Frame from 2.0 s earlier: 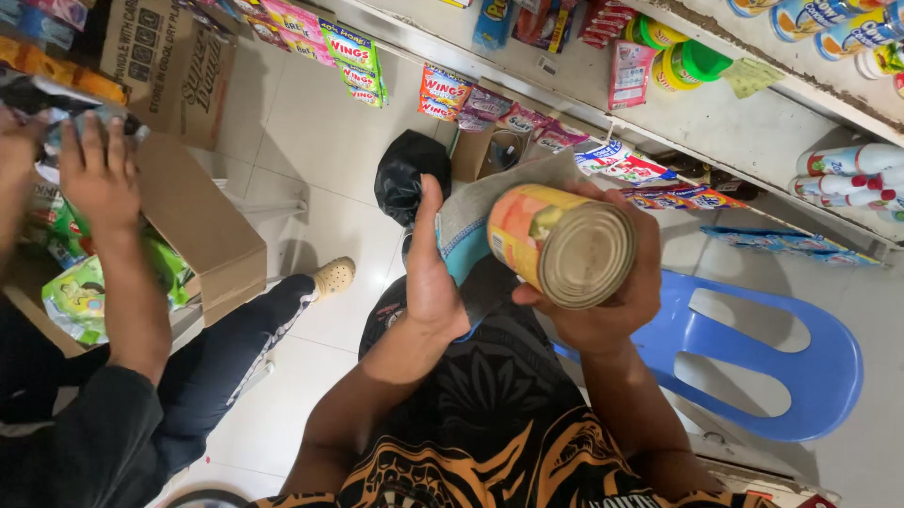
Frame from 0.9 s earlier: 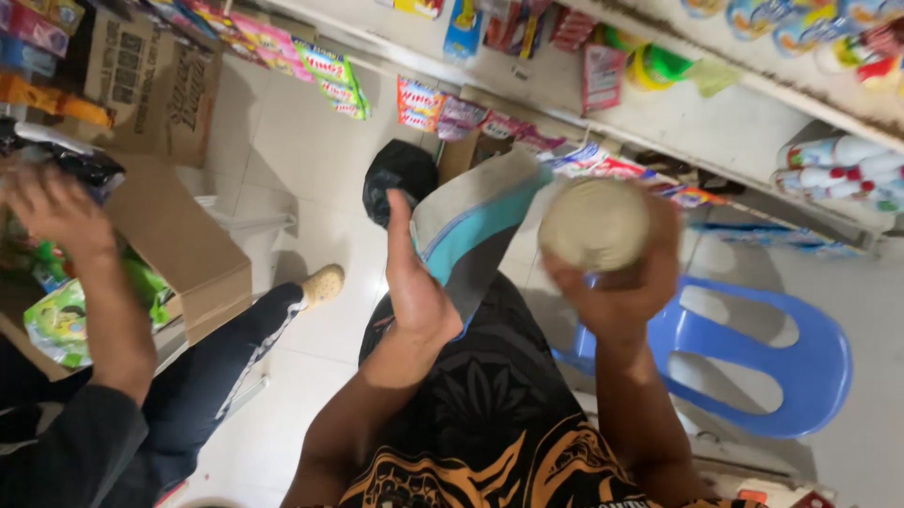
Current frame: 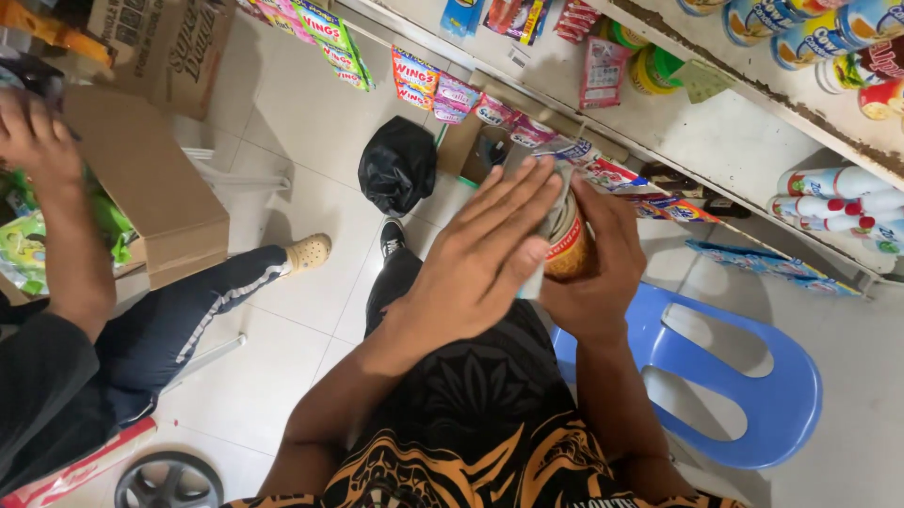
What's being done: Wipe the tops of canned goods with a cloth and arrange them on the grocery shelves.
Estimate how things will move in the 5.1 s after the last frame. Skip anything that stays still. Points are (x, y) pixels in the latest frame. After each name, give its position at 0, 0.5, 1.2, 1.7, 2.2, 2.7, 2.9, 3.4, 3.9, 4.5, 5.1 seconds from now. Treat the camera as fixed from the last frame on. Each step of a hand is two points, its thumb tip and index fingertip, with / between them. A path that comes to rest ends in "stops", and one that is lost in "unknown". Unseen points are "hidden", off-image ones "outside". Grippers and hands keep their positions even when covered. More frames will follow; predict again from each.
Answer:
yellow and orange labeled tin can: (564, 237) (562, 245) (569, 246) (569, 254) (567, 249) (552, 231) (537, 232) (565, 238) (562, 244) (566, 239) (604, 226)
gray and teal cloth: (551, 212) (541, 174) (545, 190) (553, 191) (551, 182) (478, 225) (479, 217) (526, 180) (536, 182) (530, 217) (543, 261)
left hand: (547, 247)/(558, 178) (550, 254)/(563, 204) (542, 268)/(563, 235) (549, 278)/(567, 230) (546, 267)/(560, 207) (443, 209)/(480, 218) (442, 203)/(486, 211) (533, 262)/(556, 201) (539, 256)/(553, 190) (542, 260)/(543, 192) (537, 247)/(560, 196)
right hand: (526, 247)/(577, 182) (537, 241)/(569, 196) (536, 260)/(564, 198) (537, 267)/(563, 202) (535, 258)/(567, 202) (504, 263)/(566, 188) (486, 269)/(554, 181) (505, 265)/(574, 193) (509, 250)/(562, 193) (512, 248)/(571, 181) (567, 260)/(656, 189)

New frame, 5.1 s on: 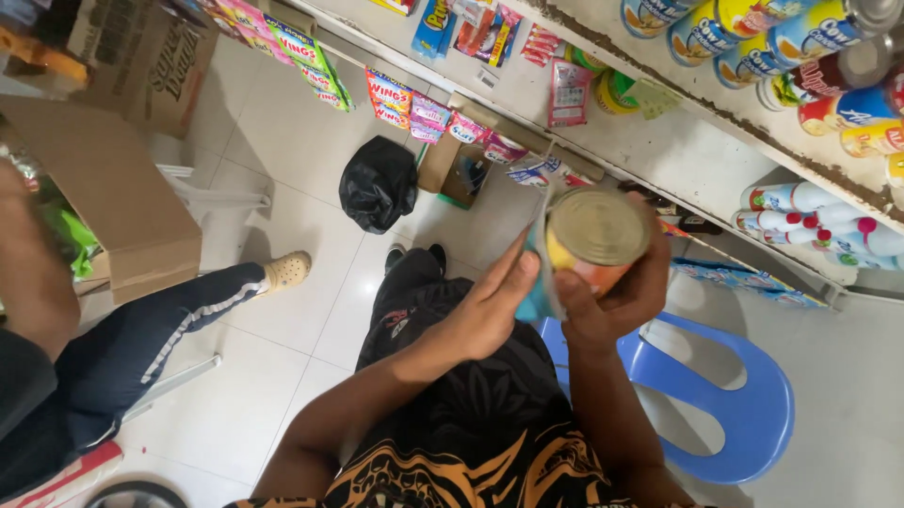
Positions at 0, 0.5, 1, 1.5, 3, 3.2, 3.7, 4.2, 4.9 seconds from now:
yellow and orange labeled tin can: (595, 241) (601, 210) (602, 234) (568, 242) (579, 217) (540, 256) (558, 250) (579, 241) (569, 239)
gray and teal cloth: (537, 275) (503, 238) (507, 251) (492, 253) (499, 260) (472, 260) (488, 248) (497, 247) (482, 256)
left hand: (532, 262)/(551, 213) (455, 208)/(514, 210) (466, 214)/(527, 224) (466, 209)/(520, 219) (461, 237)/(508, 237) (440, 224)/(500, 219) (456, 218)/(518, 212) (464, 218)/(521, 216) (437, 225)/(501, 226)
right hand: (561, 273)/(641, 206) (542, 237)/(668, 185) (548, 255)/(675, 210) (514, 277)/(629, 205) (525, 259)/(638, 186) (483, 301)/(586, 206) (503, 287)/(606, 213) (524, 275)/(626, 204) (518, 273)/(613, 196)

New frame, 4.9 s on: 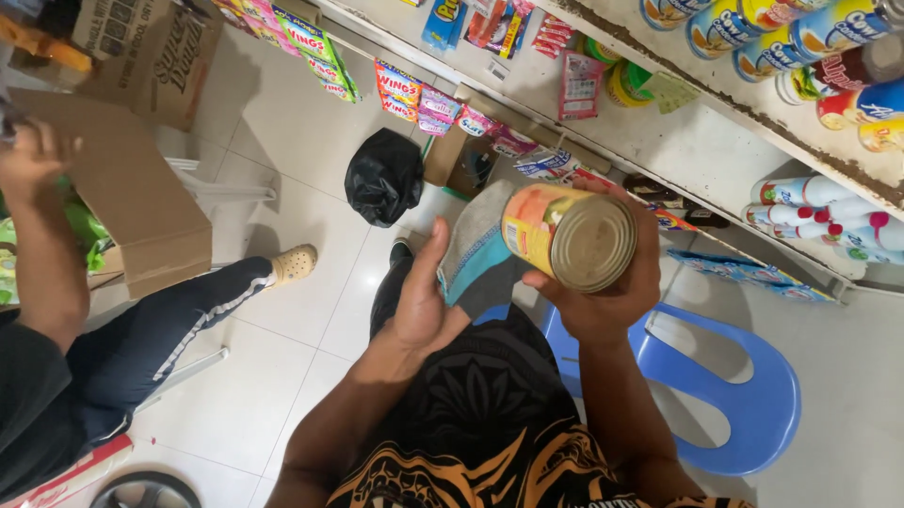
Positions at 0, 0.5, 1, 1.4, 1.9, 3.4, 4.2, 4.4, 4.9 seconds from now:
yellow and orange labeled tin can: (568, 237) (510, 286) (516, 278) (493, 297) (524, 268) (544, 214) (526, 260) (555, 247) (582, 262)
gray and teal cloth: (480, 254) (492, 218) (485, 210) (479, 212) (465, 218) (472, 231) (508, 199) (517, 208) (556, 220)
left hand: (434, 223)/(500, 222) (413, 204)/(504, 236) (394, 207)/(509, 234) (378, 209)/(490, 250) (379, 203)/(500, 203) (397, 195)/(473, 172) (445, 211)/(475, 197) (491, 220)/(519, 192) (535, 226)/(592, 197)
right hand: (516, 272)/(613, 192) (466, 340)/(548, 241) (475, 333)/(553, 234) (463, 332)/(526, 251) (475, 317)/(566, 221) (489, 250)/(589, 180) (476, 288)/(570, 223) (502, 261)/(591, 216) (537, 288)/(639, 245)

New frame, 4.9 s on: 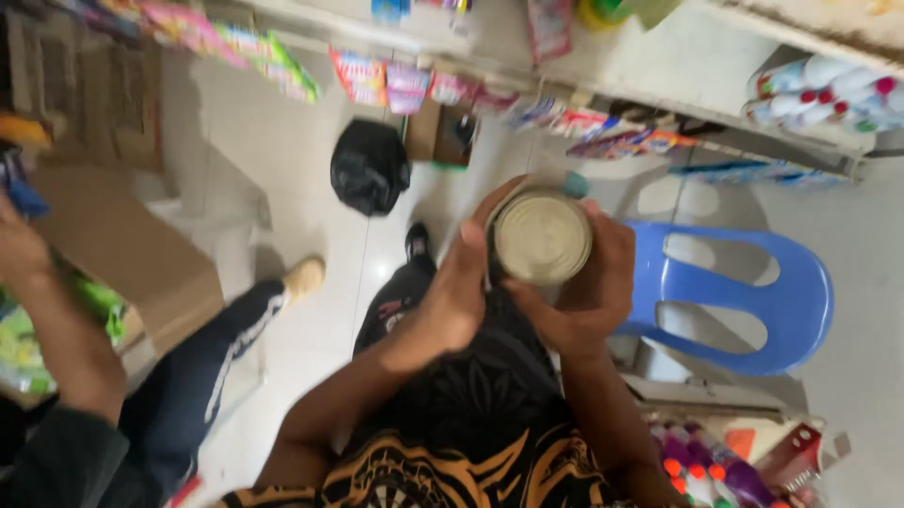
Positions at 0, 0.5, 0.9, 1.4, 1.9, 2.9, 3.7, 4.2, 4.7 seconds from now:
yellow and orange labeled tin can: (541, 243) (531, 264) (533, 204) (495, 238) (517, 232) (516, 246) (522, 267) (519, 248) (494, 256)
gray and teal cloth: (497, 212) (554, 202) (490, 197) (521, 176) (469, 212) (491, 187) (457, 253) (480, 296) (457, 202)
left hand: (470, 229)/(534, 174) (447, 216)/(550, 179) (451, 214)/(497, 145) (382, 196)/(509, 166) (425, 210)/(507, 149) (549, 332)/(504, 164) (459, 293)/(532, 200) (451, 264)/(505, 179) (417, 202)/(473, 171)
right hand: (501, 279)/(595, 213) (500, 308)/(578, 242) (486, 235)/(581, 178) (445, 296)/(535, 200) (505, 275)/(561, 186) (540, 301)/(557, 206) (518, 332)/(574, 231) (498, 315)/(568, 217) (523, 288)/(524, 201)

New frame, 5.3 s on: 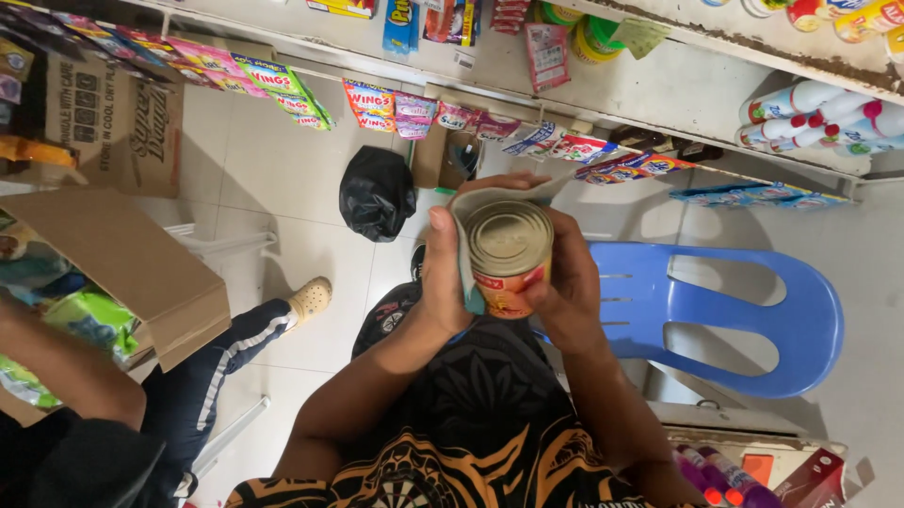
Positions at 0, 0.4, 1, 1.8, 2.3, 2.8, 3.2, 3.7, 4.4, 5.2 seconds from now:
yellow and orange labeled tin can: (510, 258) (510, 254) (513, 251) (510, 250) (509, 248) (508, 247) (508, 246) (510, 247) (510, 247) (515, 235)
left hand: (431, 205)/(526, 186) (431, 202)/(517, 186) (449, 187)/(501, 166) (443, 203)/(514, 185) (450, 186)/(492, 162) (450, 181)/(492, 159) (454, 178)/(496, 156) (442, 201)/(513, 183) (440, 201)/(514, 182) (450, 186)/(487, 161)
right hand: (531, 299)/(526, 215) (533, 280)/(524, 210) (534, 273)/(523, 211) (535, 269)/(521, 208) (534, 267)/(518, 206) (536, 264)/(519, 205) (534, 264)/(518, 208) (535, 264)/(519, 206) (533, 265)/(519, 207) (530, 263)/(537, 196)

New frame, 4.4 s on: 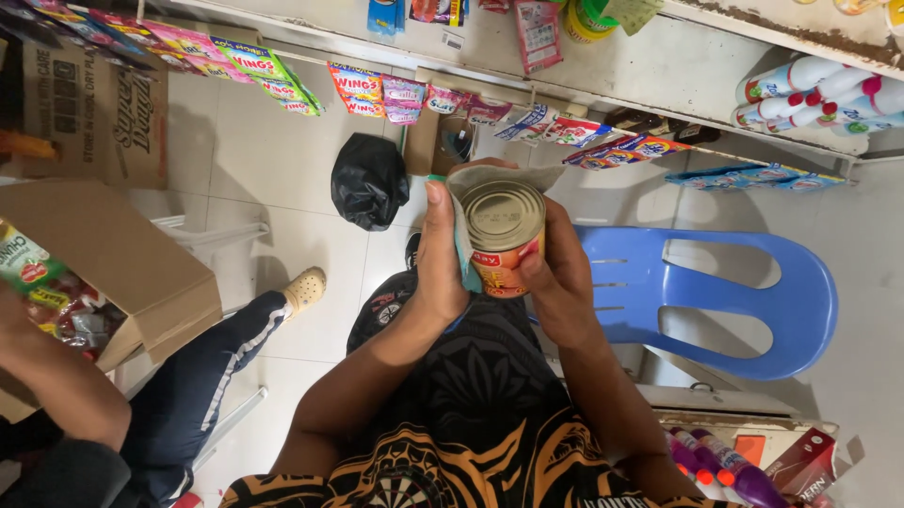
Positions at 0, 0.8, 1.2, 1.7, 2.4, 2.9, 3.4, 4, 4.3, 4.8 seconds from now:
yellow and orange labeled tin can: (506, 236) (511, 223) (513, 222) (514, 222) (498, 220) (501, 218) (505, 221) (496, 213) (486, 228) (486, 230)
gray and teal cloth: (463, 190) (465, 198) (467, 205) (468, 206) (457, 221) (456, 213) (461, 211) (457, 215) (443, 210) (440, 206)
left hand: (432, 188)/(509, 168) (444, 173)/(482, 146) (455, 162)/(482, 138) (441, 188)/(501, 158) (435, 212)/(453, 173) (442, 161)/(460, 149) (435, 165)/(476, 148) (428, 154)/(455, 139) (406, 179)/(480, 158) (412, 167)/(448, 141)
right hand: (530, 254)/(515, 194) (526, 252)/(534, 183) (519, 249)/(536, 181) (521, 249)/(535, 180) (464, 272)/(510, 187) (480, 270)/(523, 190) (496, 274)/(528, 185) (488, 259)/(530, 184) (513, 247)/(503, 190) (494, 248)/(520, 174)

